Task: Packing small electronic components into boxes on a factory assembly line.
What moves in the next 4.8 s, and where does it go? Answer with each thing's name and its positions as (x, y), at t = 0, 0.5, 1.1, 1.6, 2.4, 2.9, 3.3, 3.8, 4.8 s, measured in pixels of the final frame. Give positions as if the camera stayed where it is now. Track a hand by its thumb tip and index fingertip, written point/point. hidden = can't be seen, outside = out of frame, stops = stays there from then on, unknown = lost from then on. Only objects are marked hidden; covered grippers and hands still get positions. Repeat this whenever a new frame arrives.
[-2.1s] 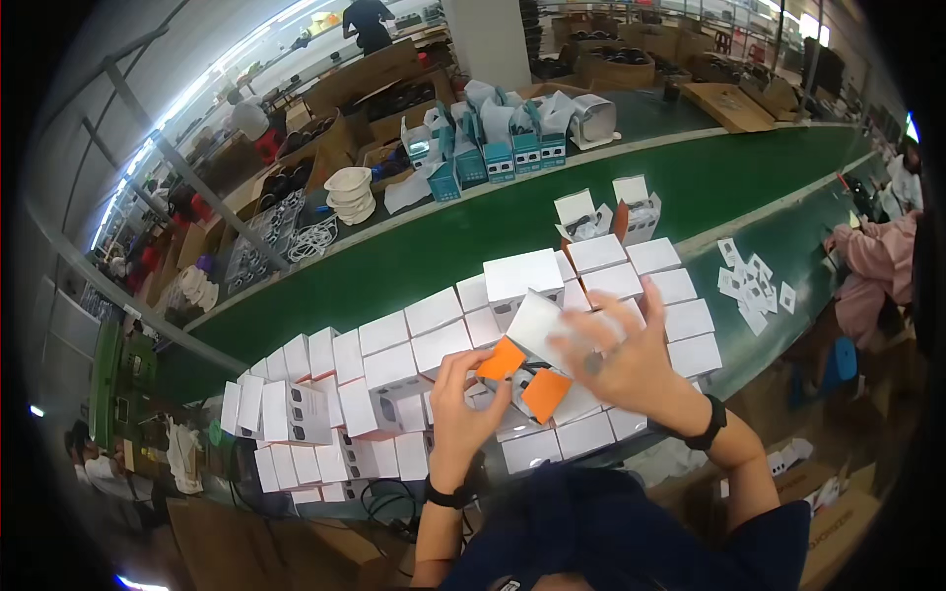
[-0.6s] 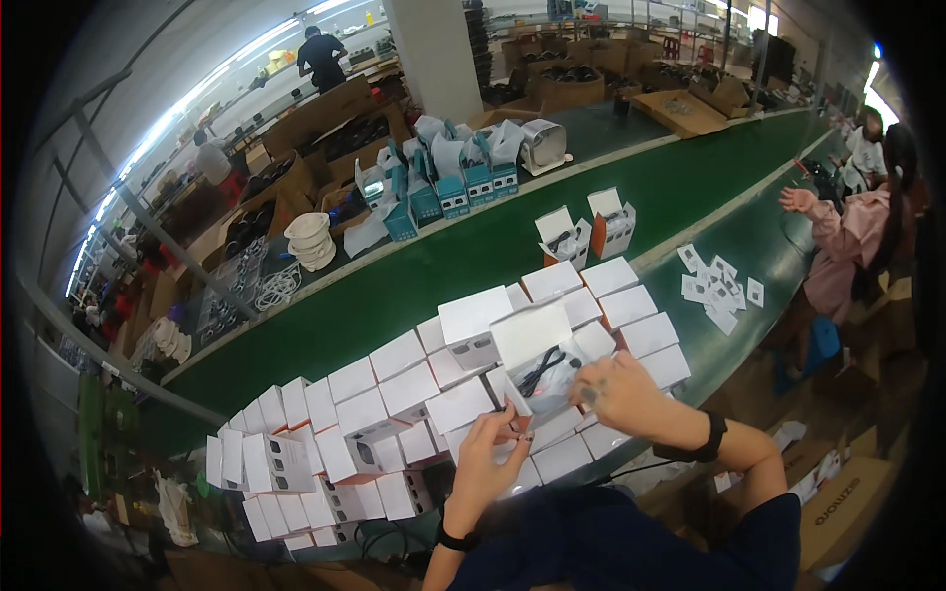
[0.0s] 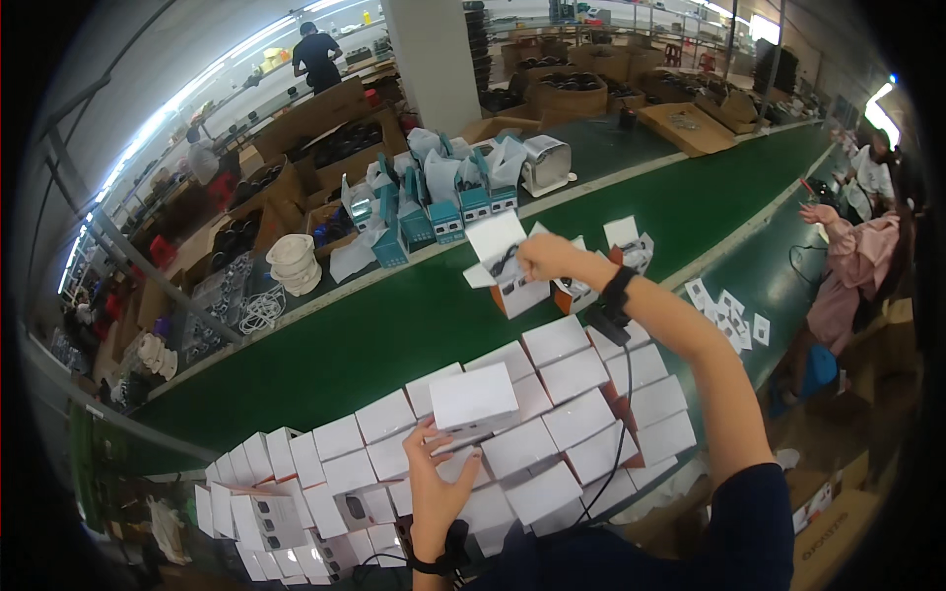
white and orange product box: (514, 276) (516, 311) (556, 341) stops
white and orange product box: (473, 402) (472, 402) (476, 466) (485, 503) (481, 505) (465, 534) (462, 517) (471, 523) (533, 295)
left hand: (474, 460)/(431, 422) (484, 453)/(431, 412) (475, 482)/(450, 415) (516, 484)/(431, 461) (513, 500)/(428, 469) (457, 471)/(439, 453) (418, 457)/(426, 443) (486, 511)/(466, 486) (499, 507)/(489, 485)
right hand: (529, 273)/(530, 265) (544, 321)/(548, 325) (507, 473)/(469, 425) (501, 506)/(483, 446) (524, 445)/(512, 424) (518, 511)/(501, 481) (558, 479)/(554, 484) (543, 497)/(523, 485) (543, 297)/(546, 292)

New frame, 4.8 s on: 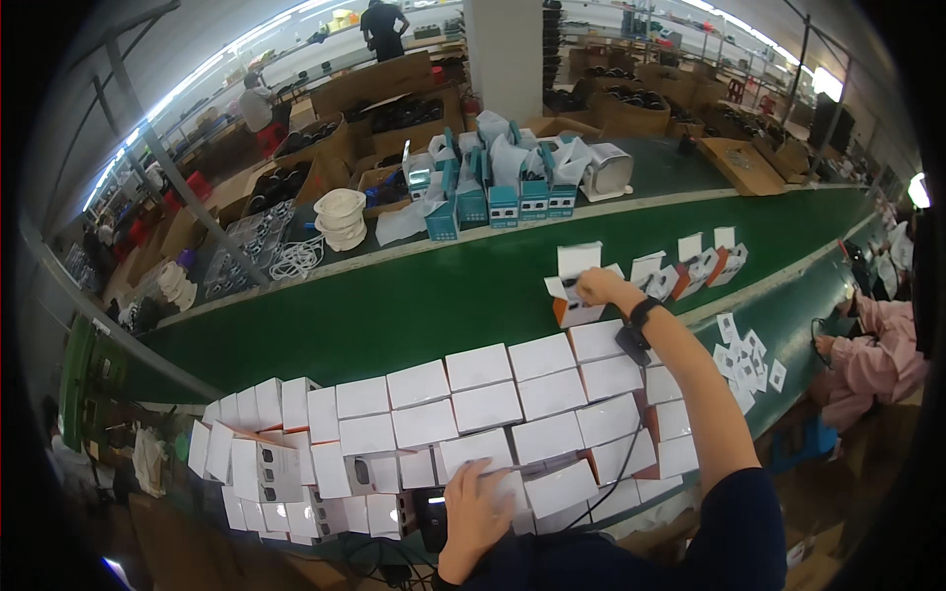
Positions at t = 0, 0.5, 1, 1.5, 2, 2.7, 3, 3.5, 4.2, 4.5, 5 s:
white and orange product box: (579, 293) (589, 294) (670, 303) stops
white and orange product box: (266, 471) (266, 471) (264, 467) (549, 458) (547, 463) (529, 459) (546, 429) (521, 452) (532, 451) (528, 463) (539, 455)
left hand: (510, 495)/(505, 471) (467, 487)/(448, 458) (292, 472)/(245, 482) (540, 470)/(513, 414) (572, 473)/(504, 437) (557, 473)/(487, 434) (559, 465)/(493, 432) (515, 439)/(482, 414) (484, 424)/(478, 407) (499, 455)/(499, 443) (482, 491)/(471, 462)
right hand: (583, 298)/(586, 294) (599, 325)/(591, 321) (594, 324)/(577, 300) (558, 463)/(529, 424) (578, 468)/(544, 417) (585, 427)/(558, 382) (591, 359)/(593, 341) (564, 452)/(538, 426) (588, 448)/(589, 434) (589, 470)/(593, 441) (583, 452)/(576, 440)

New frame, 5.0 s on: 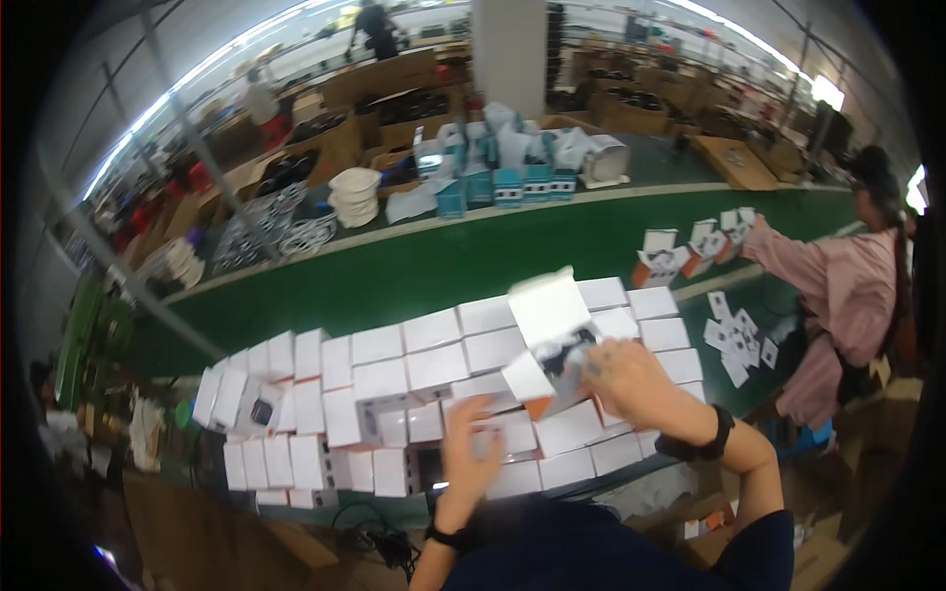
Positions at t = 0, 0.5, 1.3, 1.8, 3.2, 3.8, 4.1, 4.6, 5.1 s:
white and orange product box: (557, 362) (567, 259) (564, 263) (625, 249) stops
white and orange product box: (248, 403) (248, 403) (253, 401) (427, 394) (514, 388) (517, 388) (507, 383) (540, 327) (558, 269)
left hand: (495, 432)/(487, 399) (268, 434)/(222, 435) (272, 414)/(240, 427) (446, 421)/(385, 407) (548, 422)/(476, 372) (452, 362)/(451, 351) (451, 388)/(461, 388) (447, 427)/(446, 393) (317, 455)/(300, 432)
right hand: (592, 386)/(585, 373) (572, 265)/(571, 258) (572, 262)/(566, 259) (512, 384)/(507, 352) (539, 377)/(543, 332) (558, 437)/(563, 422) (544, 449)/(548, 423) (558, 354)/(554, 339) (553, 284)/(561, 278)

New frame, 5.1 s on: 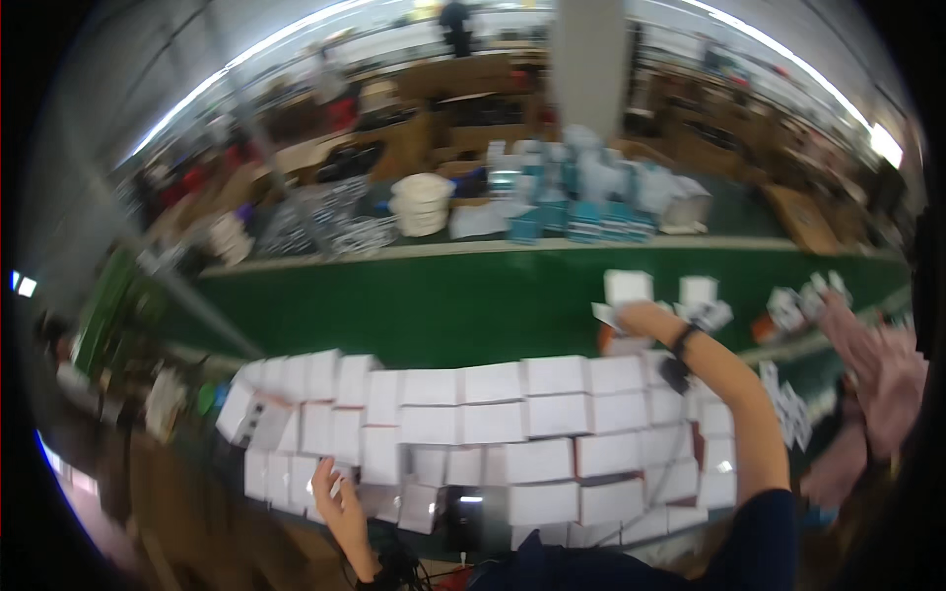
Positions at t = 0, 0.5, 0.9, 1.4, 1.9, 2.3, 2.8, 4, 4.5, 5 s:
white and orange product box: (627, 318) (636, 322) (723, 334) stops
white and orange product box: (251, 417) (253, 412) (373, 441) (622, 485) (602, 479) (609, 476) (615, 494) (650, 442) (638, 312) (647, 329)
left hand: (347, 482)/(332, 456) (269, 426)/(222, 420) (389, 455)/(342, 402) (602, 502)/(601, 426) (597, 503)/(584, 420) (597, 506)/(592, 453) (598, 487)/(593, 452) (522, 493)/(525, 460) (548, 526)/(521, 457) (536, 517)/(507, 444)
right hand: (618, 332)/(627, 326) (650, 342)/(644, 335) (613, 396)/(598, 362) (640, 501)/(630, 459) (622, 503)/(615, 461) (632, 406)/(624, 416) (618, 491)/(661, 433) (670, 461)/(670, 455) (646, 316)/(646, 309) (646, 335)/(642, 332)

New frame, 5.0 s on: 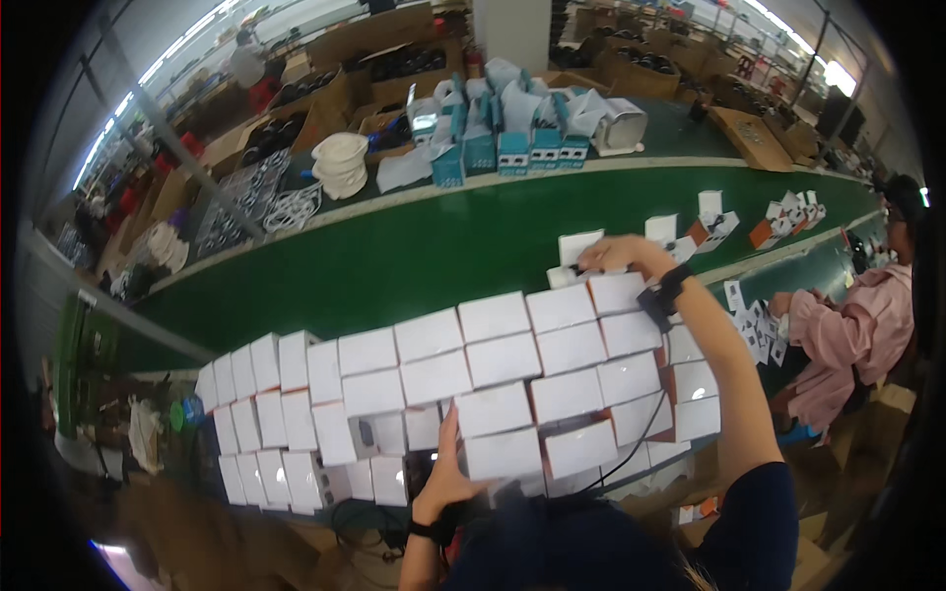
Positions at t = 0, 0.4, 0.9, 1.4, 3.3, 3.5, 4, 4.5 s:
white and orange product box: (581, 260) (694, 247) stops
white and orange product box: (503, 454) (496, 461) (468, 491) (482, 545) (523, 534) (518, 539) (521, 519) (517, 480)
left hand: (503, 476)/(453, 405) (486, 475)/(460, 435) (504, 511)/(449, 456) (461, 551)/(488, 482) (503, 520)/(493, 484) (473, 508)/(488, 479) (471, 483)/(482, 471) (437, 465)/(413, 448)
right hand: (582, 267)/(578, 263) (551, 390)/(535, 374) (509, 513)/(495, 482) (506, 526)/(475, 506) (541, 510)/(534, 477) (556, 544)/(544, 512) (582, 530)/(584, 524) (551, 480)/(563, 473)

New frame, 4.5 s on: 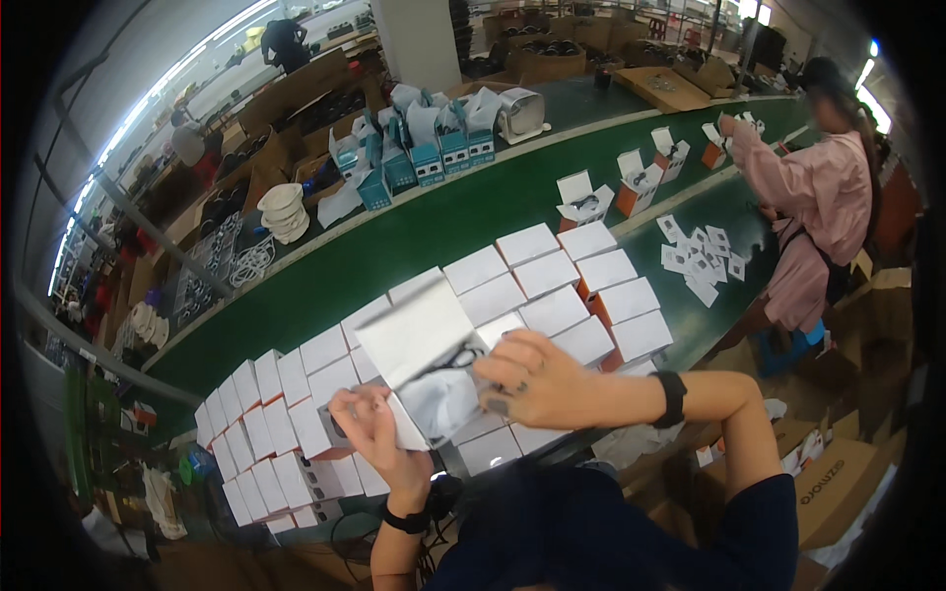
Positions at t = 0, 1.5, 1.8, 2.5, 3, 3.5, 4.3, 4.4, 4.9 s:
white and orange product box: (440, 392) (507, 216) (519, 222) stops
white and orange product box: hidden (443, 407) (459, 410) (495, 473) (532, 469) (541, 459) (530, 463) (531, 462) (531, 444)
left hand: (383, 404)/(361, 391) (458, 423)/(411, 402) (475, 440)/(423, 386) (491, 426)/(563, 429) (497, 444)/(524, 437) (518, 511)/(469, 433) (492, 494)/(479, 431) (493, 493)/(476, 432) (489, 495)/(464, 467)
right hand: (494, 407)/(500, 394) (524, 208)/(522, 204) (479, 391)/(447, 363) (528, 435)/(481, 440) (557, 450)/(519, 439) (544, 370)/(529, 384) (578, 464)/(534, 437) (584, 465)/(535, 438) (573, 439)/(568, 402)

